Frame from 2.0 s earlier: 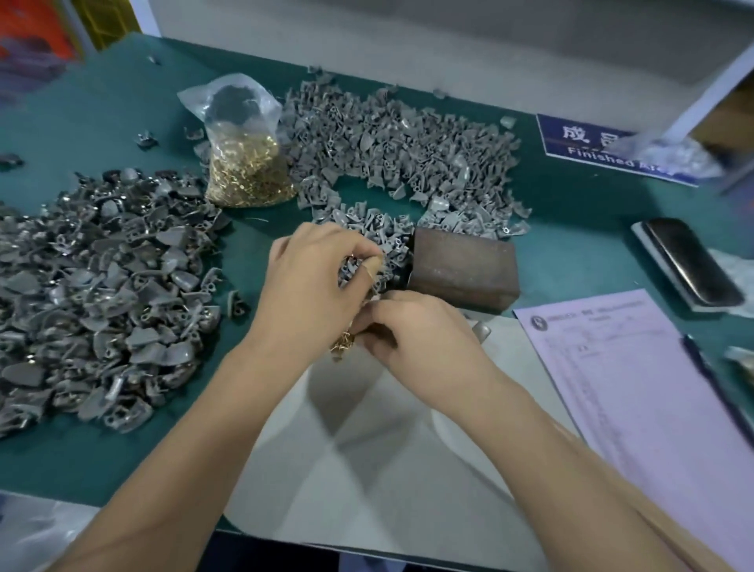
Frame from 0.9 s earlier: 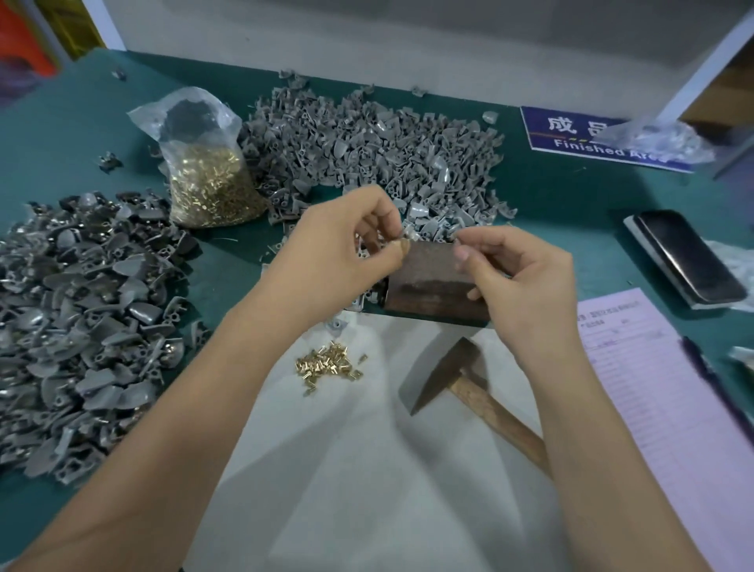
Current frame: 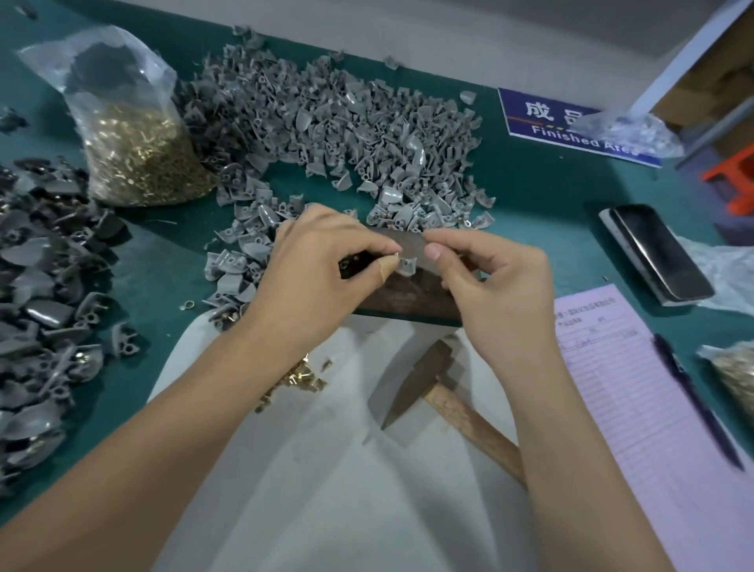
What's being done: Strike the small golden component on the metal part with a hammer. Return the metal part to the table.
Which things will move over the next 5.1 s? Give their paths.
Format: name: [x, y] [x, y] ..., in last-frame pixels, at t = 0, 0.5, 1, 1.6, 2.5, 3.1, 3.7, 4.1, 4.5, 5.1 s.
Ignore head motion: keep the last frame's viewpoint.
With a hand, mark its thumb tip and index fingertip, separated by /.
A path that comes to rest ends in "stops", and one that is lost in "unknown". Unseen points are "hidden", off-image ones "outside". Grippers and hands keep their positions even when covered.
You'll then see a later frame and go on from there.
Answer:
wooden-handled hammer: [481, 434] [481, 434] [481, 434] [481, 434] [481, 434] [481, 434] [481, 434] [481, 434] [491, 429] [548, 266]
small golden rivet: [426, 243] [396, 258] [399, 257] stops
right hand: [432, 246]/[426, 229] [401, 258]/[398, 264] [408, 258]/[398, 257] [407, 257]/[404, 256] [407, 256]/[403, 268] [409, 256]/[402, 264] [408, 255]/[401, 263] [435, 261]/[427, 256] [448, 430]/[455, 405] [528, 239]/[532, 222]

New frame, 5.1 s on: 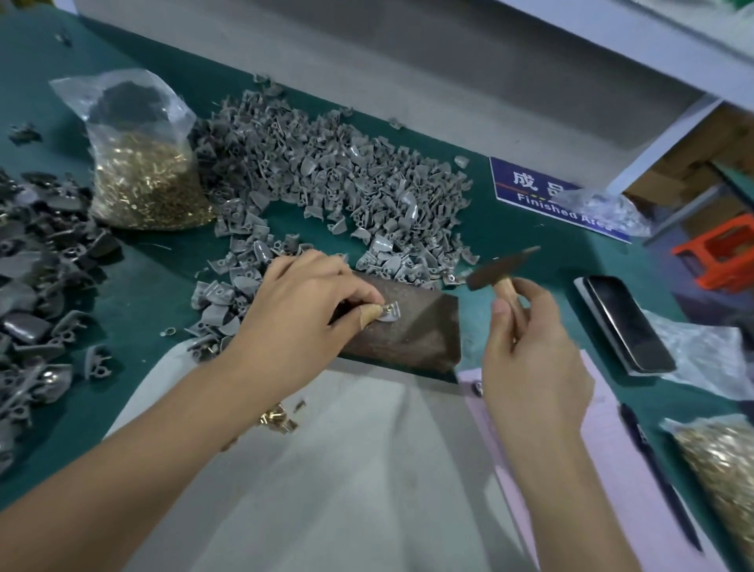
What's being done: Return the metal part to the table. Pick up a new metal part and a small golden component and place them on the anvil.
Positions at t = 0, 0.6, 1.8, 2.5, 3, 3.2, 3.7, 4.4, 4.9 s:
wooden-handled hammer: [521, 330] [566, 393] [518, 387] [525, 378] [479, 456] [477, 449] stops
small gray metal part: [389, 313] [388, 314] [387, 313] [386, 314] [366, 276] [319, 350] outside hidden hidden
small golden rivet: [385, 310] [385, 310] [384, 311] [384, 312] [362, 275] [313, 347] hidden hidden hidden
left hand: [383, 305]/[385, 300] [379, 304]/[383, 299] [380, 309]/[376, 301] [376, 310]/[374, 300] [351, 275]/[353, 268] [293, 348]/[298, 340] outside [55, 387]/[61, 381] [272, 429]/[283, 386]
right hand: [504, 302]/[509, 286] [520, 347]/[526, 313] [454, 301]/[447, 281] [471, 319]/[467, 295] [421, 435]/[414, 403] [352, 376]/[353, 337] outside [179, 312]/[171, 314] [311, 376]/[303, 372]

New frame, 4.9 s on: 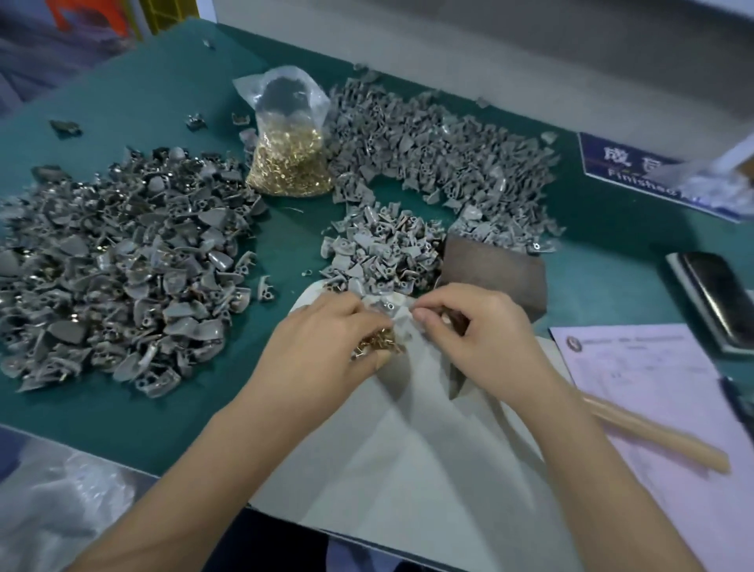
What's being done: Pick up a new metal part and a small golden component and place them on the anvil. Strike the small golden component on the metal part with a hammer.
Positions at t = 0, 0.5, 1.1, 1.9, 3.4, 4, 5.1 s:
small gray metal part: hidden hidden [388, 314] [484, 255] [499, 278] stops
small golden rivet: hidden hidden [410, 342] [524, 255] [499, 271] stops
left hand: [392, 346]/[398, 316] [411, 326]/[414, 323] [395, 312]/[397, 297] [466, 254]/[484, 247] [491, 274]/[495, 269] [493, 274]/[497, 268] [502, 272]/[501, 268]
right hand: [420, 311]/[413, 308] [440, 303]/[430, 303] [413, 341]/[412, 330] [527, 267]/[530, 250] [511, 269]/[501, 272] [509, 270]/[500, 275] [507, 273]/[494, 272]

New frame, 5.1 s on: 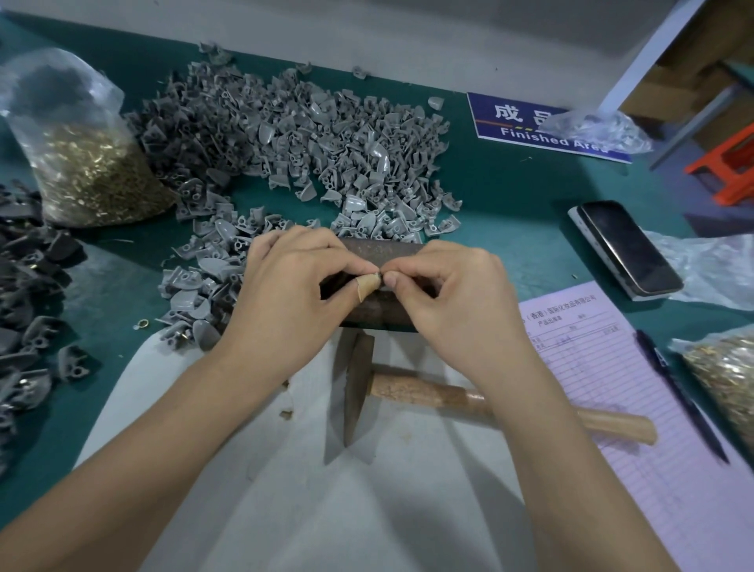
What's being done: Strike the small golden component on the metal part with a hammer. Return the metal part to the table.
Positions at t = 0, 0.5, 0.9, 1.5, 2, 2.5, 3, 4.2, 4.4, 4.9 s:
wooden-handled hammer: [476, 403] [476, 403] [476, 403] [481, 404] [569, 207] [532, 229] [519, 295] [511, 298] [515, 290] [441, 371]
small gray metal part: [383, 284] [383, 283] [379, 281] [386, 278] [365, 265] [367, 266] stops
small golden rivet: [382, 277] [382, 276] [379, 274] [383, 275] [362, 262] [364, 262] stops
left hand: [380, 275]/[381, 269] [379, 277]/[380, 271] [373, 279]/[376, 274] [374, 274]/[374, 269] [352, 257]/[355, 258] stops
right hand: [391, 272]/[376, 275] [391, 278]/[382, 277] [388, 284]/[380, 276] [411, 407]/[419, 388] [580, 167]/[533, 220] [479, 204]/[479, 210] [454, 251]/[451, 234] [455, 252]/[448, 231] [463, 263]/[450, 247] [394, 417]/[377, 388]

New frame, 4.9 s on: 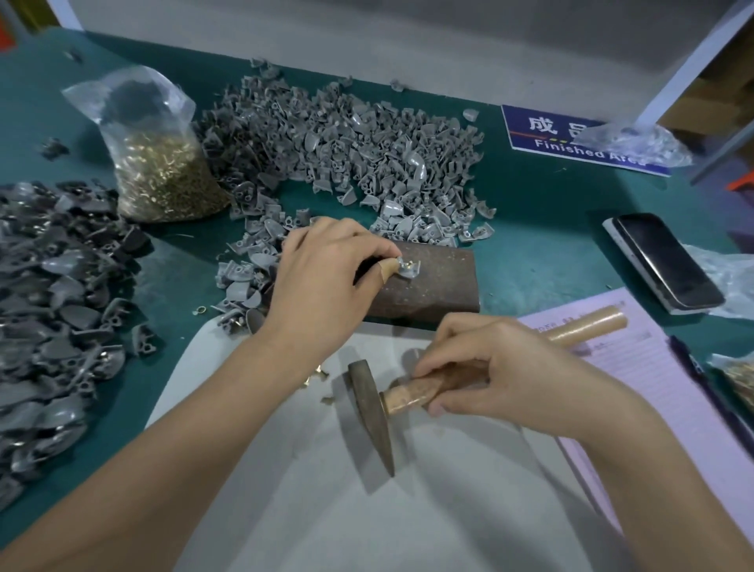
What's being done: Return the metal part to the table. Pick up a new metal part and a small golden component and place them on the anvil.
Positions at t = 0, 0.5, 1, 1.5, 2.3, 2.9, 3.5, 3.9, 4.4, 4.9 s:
small gray metal part: [408, 269] [309, 322] [73, 320] outside hidden hidden hidden hidden hidden hidden
small golden rivet: [406, 265] [304, 320] hidden hidden hidden hidden hidden hidden hidden hidden
small golden rivet: hidden hidden hidden hidden hidden [314, 372] [332, 310] [357, 281] [343, 296] [357, 280]
left hand: [396, 259]/[399, 256] [289, 327]/[291, 325] [54, 336]/[51, 330] outside [228, 361]/[235, 351] [247, 356]/[253, 356] [276, 334]/[277, 296] [277, 333]/[271, 326] [301, 328]/[302, 287] [322, 304]/[324, 291]
right hand: [427, 410]/[412, 381] [368, 328]/[372, 333] [93, 316]/[67, 309] outside [301, 334]/[290, 329] [316, 368]/[318, 364] [348, 323]/[331, 309] [375, 290]/[361, 280] [361, 301]/[344, 290] [374, 286]/[359, 276]

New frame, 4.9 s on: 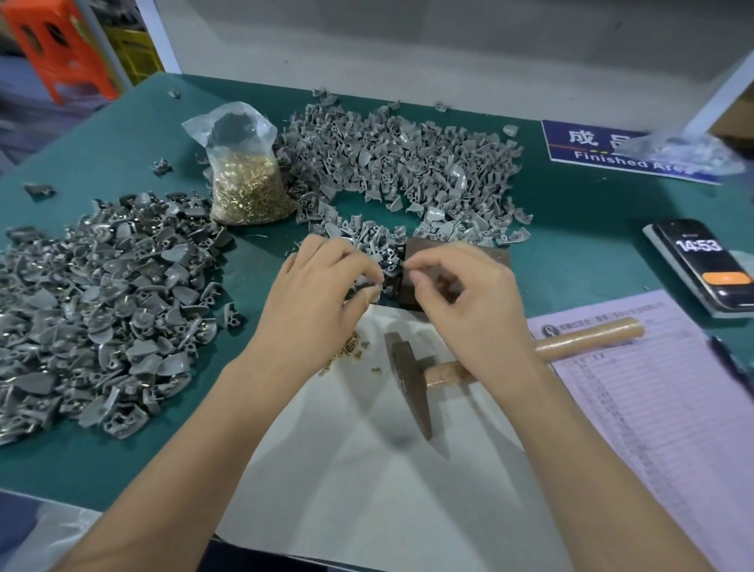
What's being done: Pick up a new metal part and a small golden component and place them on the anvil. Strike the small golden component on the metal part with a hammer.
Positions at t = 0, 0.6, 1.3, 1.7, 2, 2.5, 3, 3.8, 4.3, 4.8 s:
wooden-handled hammer: [518, 354] [518, 354] [518, 354] [518, 354] [518, 354] [518, 354] [518, 354] [518, 354] [518, 354] [508, 368]
small gray metal part: [379, 289] [454, 250] [454, 270] [454, 271] [454, 270] [455, 269] [455, 269] [454, 268] [452, 269] [459, 269]
small golden rivet: [406, 269] [485, 238] [454, 263] stops
left hand: [375, 290]/[377, 280] [459, 249]/[446, 247] [451, 265]/[451, 262] stops
right hand: [421, 275]/[408, 266] [494, 241]/[488, 235] [461, 262]/[458, 264] [459, 260]/[456, 265] [462, 251]/[459, 266] [460, 262]/[454, 266] [463, 261]/[453, 264] [461, 264]/[458, 276] [459, 260]/[456, 266] [483, 381]/[471, 357]

